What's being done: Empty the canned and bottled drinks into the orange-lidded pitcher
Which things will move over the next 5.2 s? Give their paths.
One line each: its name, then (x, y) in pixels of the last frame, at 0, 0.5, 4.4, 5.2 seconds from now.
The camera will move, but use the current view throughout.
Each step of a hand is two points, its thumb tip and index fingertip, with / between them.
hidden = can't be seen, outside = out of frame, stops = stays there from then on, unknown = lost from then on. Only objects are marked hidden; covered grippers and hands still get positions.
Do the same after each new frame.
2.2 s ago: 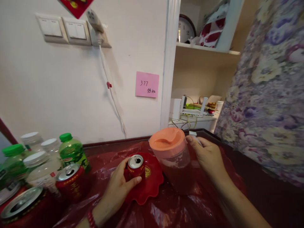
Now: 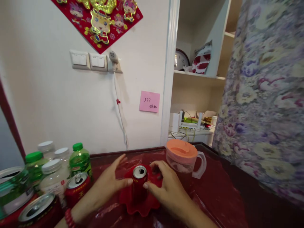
red drink can with gold lettering: (79, 189) (79, 189) (79, 189) (80, 198)
left hand: (133, 178)/(127, 155) (102, 151)/(99, 140) outside outside
right hand: (148, 185)/(148, 169) (135, 196)/(143, 158) outside/(96, 196) (71, 203)/(91, 171)

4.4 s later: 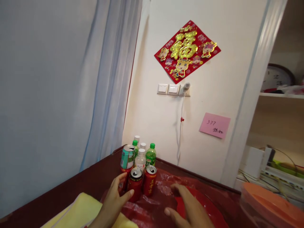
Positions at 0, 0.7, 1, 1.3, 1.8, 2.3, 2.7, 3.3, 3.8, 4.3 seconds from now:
orange-lidded clear pitcher: (268, 214) (268, 214) (268, 214) (268, 214) (268, 214) (268, 214) (273, 220) (267, 217) (266, 205) (265, 206)
red drink can with gold lettering: (150, 179) (152, 178) (182, 178) (201, 203) (201, 201) (201, 201) (203, 197) (201, 196) (197, 190) (200, 191)
left hand: (132, 187)/(126, 174) (126, 190)/(124, 178) (128, 191)/(126, 180) (133, 194)/(131, 182) (162, 188)/(158, 172) (199, 196)/(192, 175) (205, 203)/(201, 179) (199, 203)/(201, 183) (199, 195)/(197, 179) (203, 195)/(199, 178)
right hand: (166, 206)/(166, 184) (150, 177)/(159, 163) (179, 179)/(188, 164) (199, 202)/(204, 184) (235, 220)/(234, 194) outside outside outside outside outside

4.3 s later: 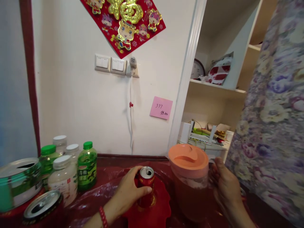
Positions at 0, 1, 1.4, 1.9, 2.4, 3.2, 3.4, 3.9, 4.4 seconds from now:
orange-lidded clear pitcher: (190, 181) (184, 188) (181, 190) (178, 192) (178, 194) (176, 195) stops
left hand: (148, 188)/(146, 169) (148, 191)/(147, 171) (150, 195)/(148, 173) (151, 198)/(147, 174) (151, 200)/(148, 176) (153, 202)/(148, 176) (154, 203)/(148, 177) stops
right hand: (216, 157)/(217, 174) (203, 159)/(207, 176) (199, 161)/(205, 178) (196, 162)/(203, 179) (194, 164)/(199, 179) (193, 165)/(196, 175) stops

